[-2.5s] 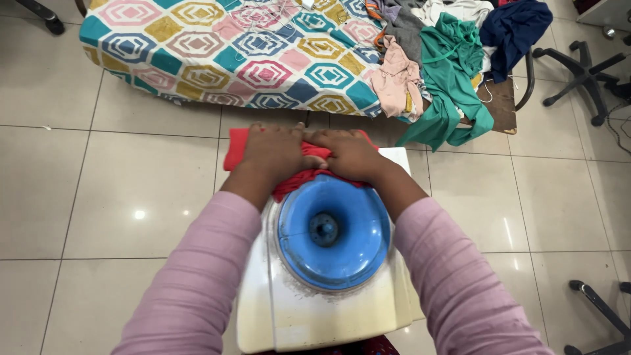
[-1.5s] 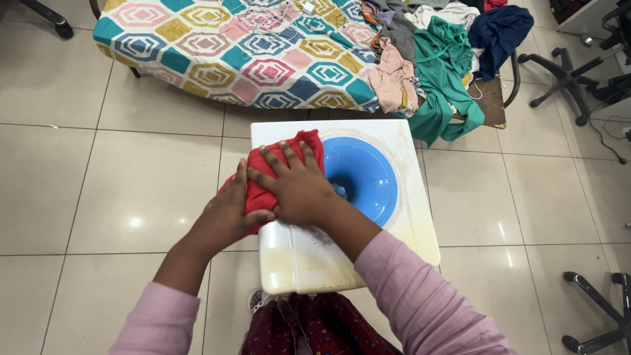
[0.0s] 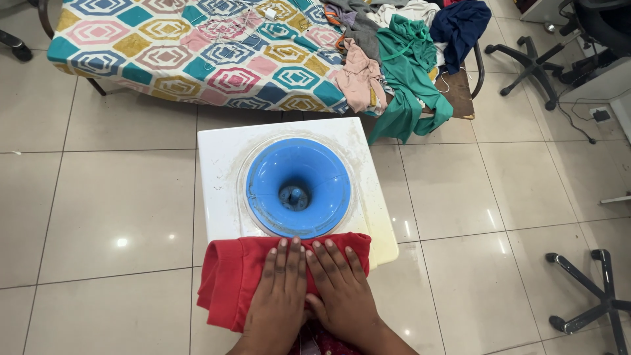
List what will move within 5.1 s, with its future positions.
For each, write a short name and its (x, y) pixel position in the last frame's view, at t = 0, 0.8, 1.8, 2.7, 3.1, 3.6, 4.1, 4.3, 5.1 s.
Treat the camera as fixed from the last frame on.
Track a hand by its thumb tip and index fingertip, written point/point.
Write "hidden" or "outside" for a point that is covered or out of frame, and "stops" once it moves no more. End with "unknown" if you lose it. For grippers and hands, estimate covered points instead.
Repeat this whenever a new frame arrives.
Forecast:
red cloth: (284, 278) (325, 249) (309, 301) (301, 256) (332, 253) (335, 199) (326, 154) (323, 146) (244, 158)
left hand: (312, 307)/(301, 249) (368, 284)/(346, 222) (283, 316)/(280, 283) (314, 318)/(308, 231) (351, 311)/(351, 232) (361, 262)/(374, 188) (371, 185)/(358, 135) (360, 159)/(341, 117) (246, 174)/(216, 132)
right hand: (308, 295)/(312, 252) (351, 255)/(352, 208) (354, 301)/(351, 282) (307, 309)/(307, 240) (346, 294)/(350, 235) (358, 244)/(367, 198) (350, 186)/(348, 148) (344, 167)/(336, 133) (235, 187)/(225, 143)

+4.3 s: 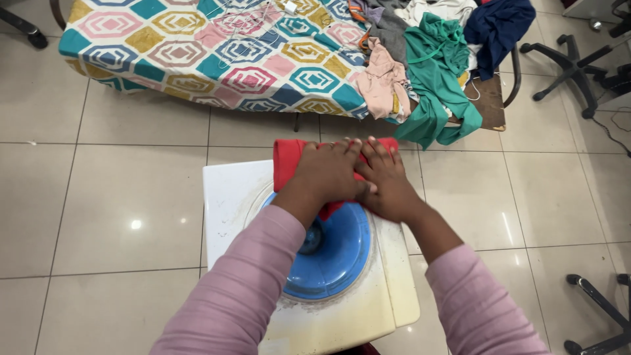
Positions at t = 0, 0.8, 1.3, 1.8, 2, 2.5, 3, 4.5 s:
red cloth: (333, 172) (247, 184) (247, 282) (267, 315) (305, 309) (338, 255) (332, 203) (252, 205)
left hand: (372, 192)/(356, 141) (248, 203)/(218, 154) (235, 328)/(201, 267) outside/(293, 292) outside/(343, 286) (395, 316)/(395, 239) (393, 224)/(384, 174) (245, 195)/(214, 157)
right hand: (355, 195)/(348, 157) (235, 217)/(227, 166) (217, 336)/(206, 276) (296, 353)/(293, 299) (335, 338)/(338, 290) (370, 297)/(385, 247) (376, 222)/(376, 186) (239, 205)/(225, 167)

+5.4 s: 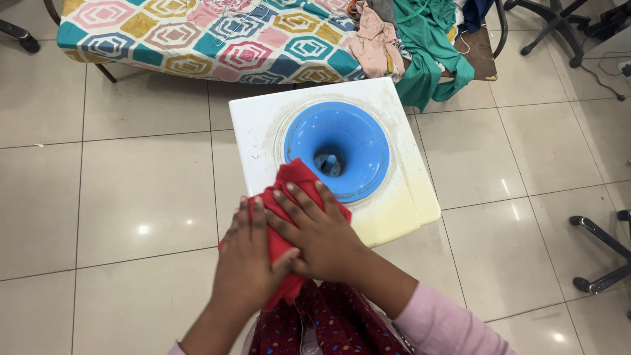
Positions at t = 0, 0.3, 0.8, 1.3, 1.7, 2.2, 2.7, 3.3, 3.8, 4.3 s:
red cloth: (284, 229) (293, 245) (315, 219) (314, 177) (316, 172) (323, 158) (321, 154) (333, 160) (312, 152) (297, 159)
left hand: (297, 252)/(256, 197) (328, 274)/(299, 217) (342, 239)/(342, 197) (347, 227)/(318, 167) (372, 204)/(336, 184) (383, 153)/(347, 163) (381, 157)/(348, 161) (364, 206)/(348, 169) (311, 203)/(328, 168) (332, 206)/(325, 165)
right hand: (287, 257)/(269, 208) (323, 271)/(308, 233) (371, 237)/(353, 214) (332, 193)/(333, 167) (351, 180)/(341, 165) (347, 146)/(322, 148) (345, 143)/(325, 139) (365, 166)/(357, 151) (321, 192)/(339, 167) (330, 195)/(334, 162)

